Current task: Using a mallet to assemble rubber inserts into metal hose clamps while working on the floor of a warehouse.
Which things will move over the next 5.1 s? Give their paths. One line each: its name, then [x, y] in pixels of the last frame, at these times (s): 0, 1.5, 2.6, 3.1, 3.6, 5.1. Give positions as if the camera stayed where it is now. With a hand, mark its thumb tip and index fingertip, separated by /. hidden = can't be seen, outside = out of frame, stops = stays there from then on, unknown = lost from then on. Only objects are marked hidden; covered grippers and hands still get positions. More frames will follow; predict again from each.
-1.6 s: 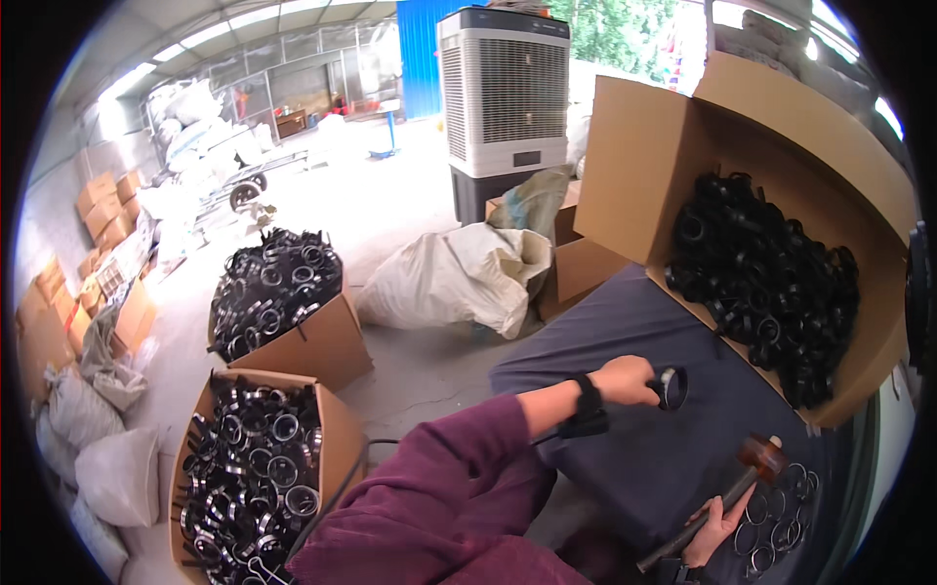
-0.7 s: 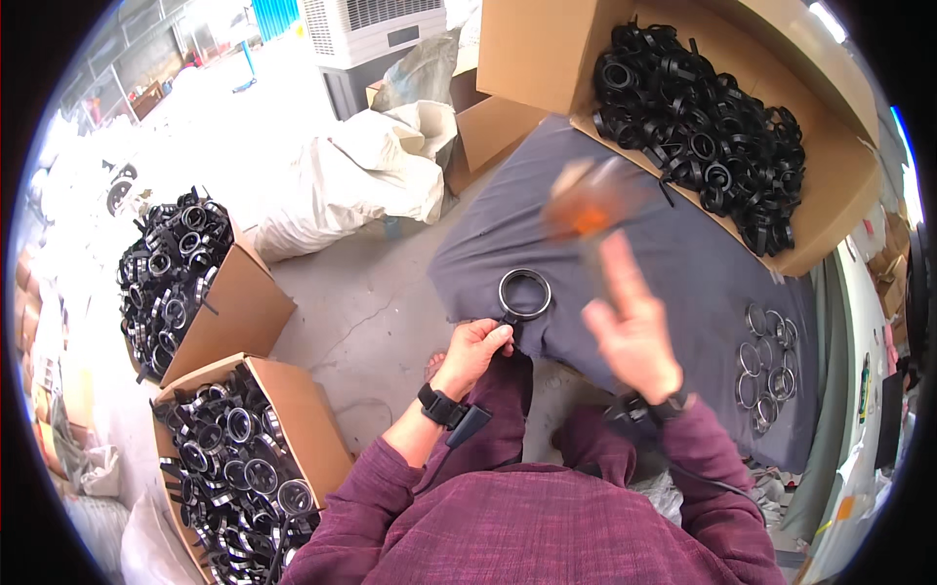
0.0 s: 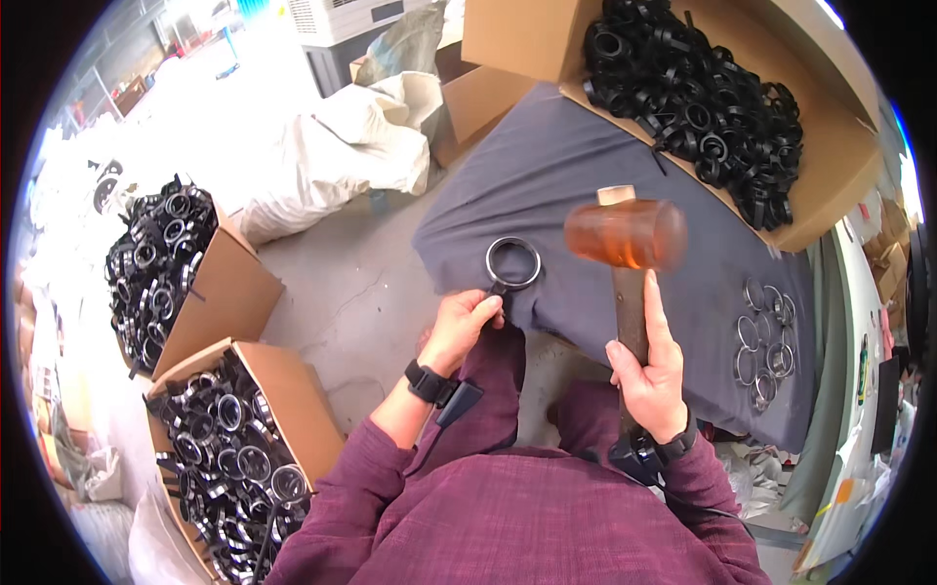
mallet with amber head: [630, 285] [654, 317] [675, 317] [745, 326] [734, 297] [732, 287]
black ring holder with fitted metal band: [512, 263] [422, 226] hidden hidden hidden hidden
left hand: [500, 301]/[503, 314] [414, 258]/[425, 270] [236, 259]/[241, 247] [385, 241]/[396, 239] [540, 241]/[535, 237] [558, 271]/[555, 256]
right hand: [604, 354]/[629, 287] [639, 314]/[656, 272] [660, 317]/[664, 308] [728, 334]/[731, 329] [723, 308]/[726, 307] [666, 272]/[672, 225]

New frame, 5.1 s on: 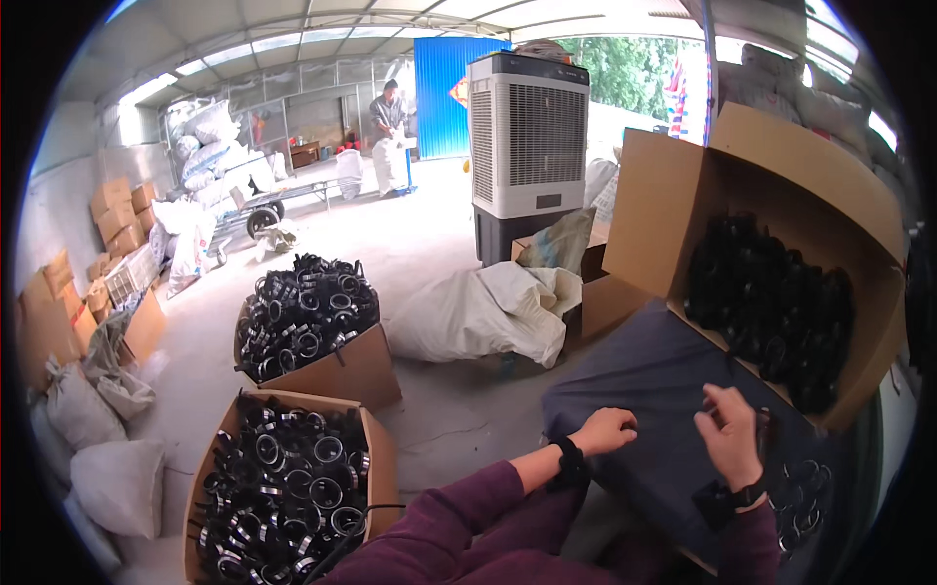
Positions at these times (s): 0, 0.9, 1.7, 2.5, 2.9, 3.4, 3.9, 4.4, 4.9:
mallet with amber head: [763, 446] [763, 446] [763, 446] [763, 446] [763, 446] [764, 448] [837, 488] [831, 508] hidden
left hand: [633, 434]/[633, 424] [622, 430]/[624, 424] [614, 427]/[615, 424] [617, 428]/[616, 428] [619, 428]/[619, 428] [619, 428]/[618, 427] [617, 429]/[617, 428] [618, 429]/[615, 429] [632, 433]/[625, 434]
right hand: [701, 424]/[709, 392] [823, 356]/[847, 272] [774, 447]/[793, 426] [748, 538]/[797, 520] [756, 506]/[802, 493] [731, 490]/[750, 488] [809, 520]/[816, 518] [815, 504]/[831, 498] [801, 412]/[831, 378]

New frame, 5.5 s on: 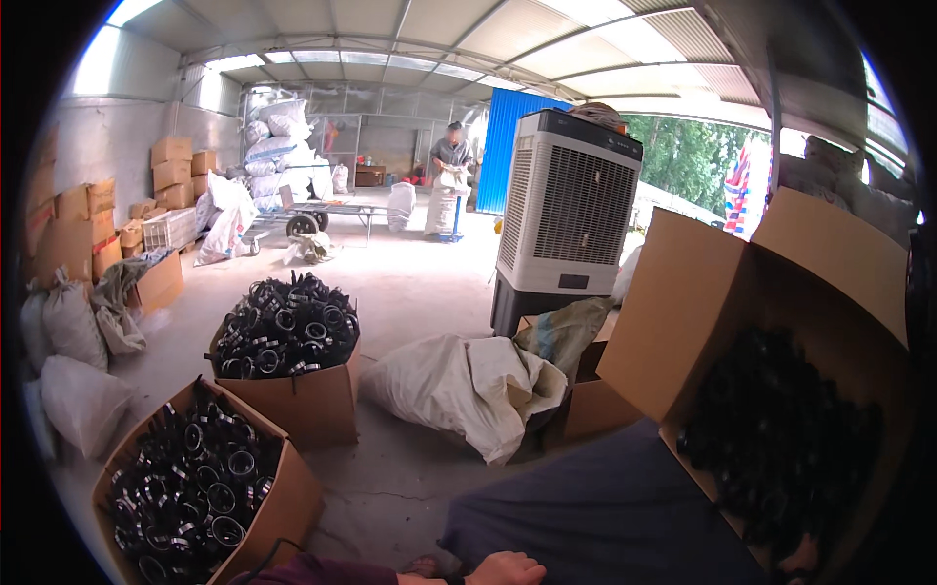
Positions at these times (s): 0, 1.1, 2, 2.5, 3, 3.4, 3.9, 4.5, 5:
tangled bunch of black plastic rings: [783, 526] [768, 517] [736, 566] stops
left hand: [538, 581]/[529, 581] [548, 579]/[540, 577] [542, 573]/[537, 572] [548, 574]/[547, 567] outside outside stops
right hand: [779, 568]/[807, 535] [750, 570]/[763, 550] [739, 569]/[757, 554] outside outside outside outside outside outside

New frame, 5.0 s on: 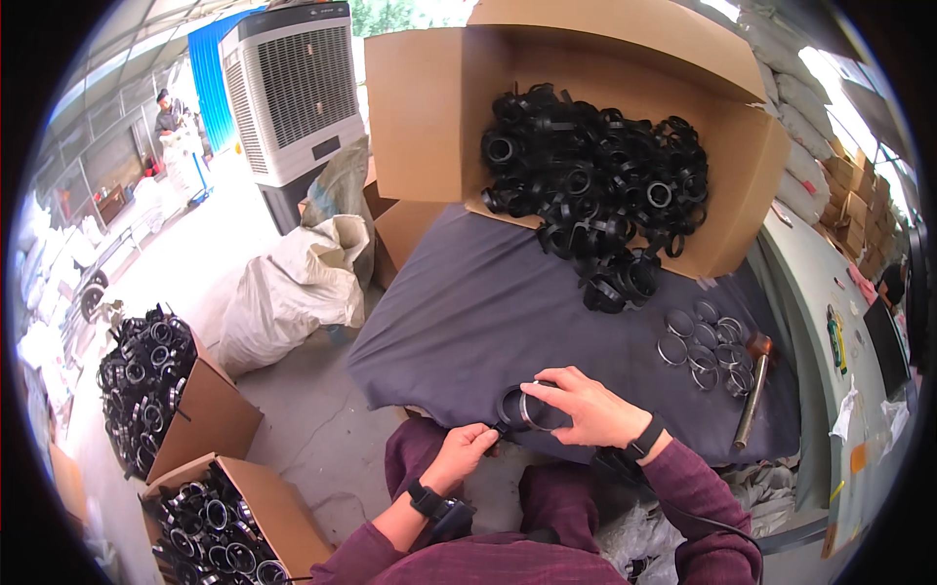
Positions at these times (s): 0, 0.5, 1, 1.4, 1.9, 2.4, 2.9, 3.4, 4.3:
black plastic ring with handle: [518, 408] [515, 409] hidden hidden hidden hidden hidden hidden [518, 291]
shiny metal ring: [543, 405] [515, 403] hidden hidden hidden hidden hidden hidden [521, 293]
left hand: [496, 433]/[500, 445] [498, 435]/[499, 450] [500, 434]/[501, 448] [510, 440]/[509, 444] [509, 435]/[509, 437] [511, 441]/[508, 444] [505, 435]/[508, 438] [507, 433]/[508, 437] [470, 369]/[469, 368]
right hand: [560, 428]/[529, 387] [541, 419]/[501, 397] [485, 413]/[480, 376] [492, 411]/[485, 377] [487, 408]/[482, 372] [487, 407]/[483, 372] [481, 408]/[478, 371] [487, 410]/[490, 372] [535, 293]/[553, 273]

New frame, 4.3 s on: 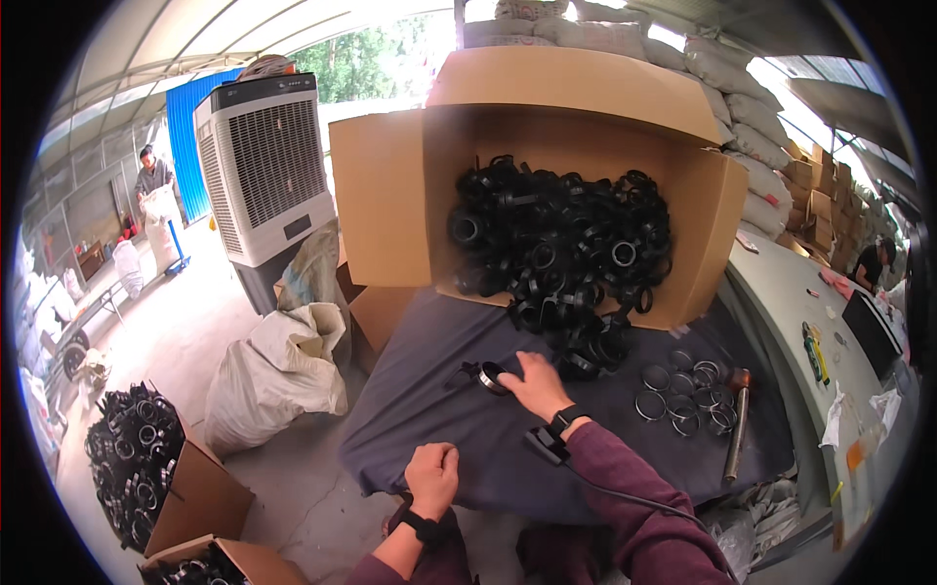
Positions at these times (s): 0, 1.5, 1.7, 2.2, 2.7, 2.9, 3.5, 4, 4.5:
shiny metal ring: [650, 404] hidden hidden [607, 427] [600, 448] [590, 456] [541, 491] [565, 466] [498, 477]
left hand: [454, 452]/[453, 451] [486, 496]/[484, 504] [495, 493]/[493, 501] [499, 493]/[493, 507] [501, 498]/[498, 508] [480, 504]/[481, 513] unknown
right hand: [508, 374]/[524, 351] [632, 405]/[645, 391] [620, 418]/[630, 414] [600, 439]/[609, 400] [602, 468]/[600, 420] [563, 483]/[554, 430] [551, 505]/[538, 466] [568, 479]/[568, 438] [516, 492]/[485, 464]

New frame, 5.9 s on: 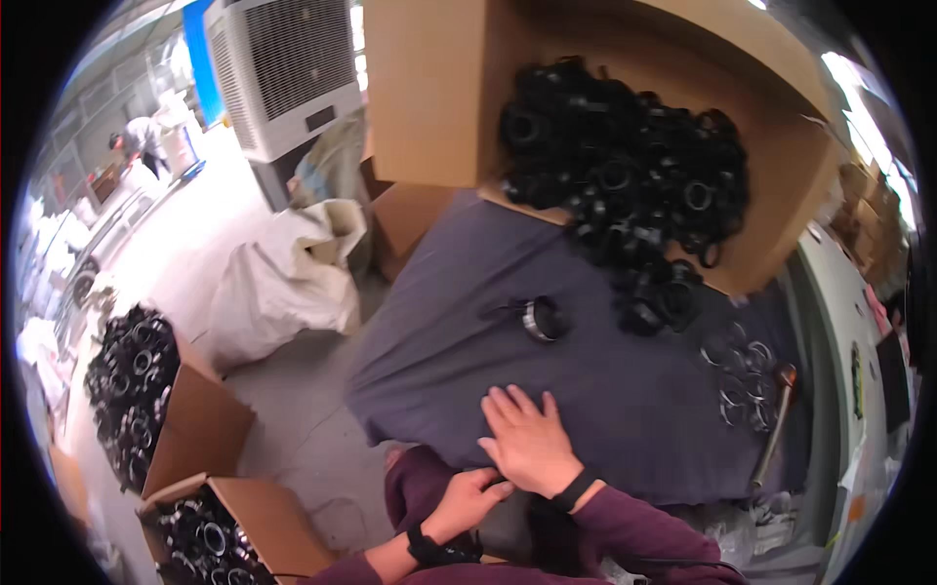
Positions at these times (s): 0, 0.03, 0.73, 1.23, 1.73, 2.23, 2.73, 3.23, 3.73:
black plastic ring with handle: hidden hidden hidden [641, 346] [535, 436] [531, 442] [528, 444] stops
shiny metal ring: [714, 352] [714, 352] [714, 352] [714, 352] [709, 347] [693, 367] [656, 456] [537, 449] [525, 442]
left hand: [510, 485]/[508, 483] [509, 485]/[508, 481] [500, 407]/[498, 404] [516, 419]/[507, 389] [494, 472]/[487, 490] [495, 481]/[495, 486] [501, 482]/[502, 483] [511, 478]/[507, 487] [513, 478]/[501, 487]
right hand: [486, 441]/[492, 401] [486, 441]/[492, 401] [610, 306]/[623, 297] [630, 380]/[636, 371] [688, 354]/[710, 341] [687, 385]/[697, 340] [638, 472]/[670, 425] [524, 462]/[545, 420] [509, 455]/[543, 424]

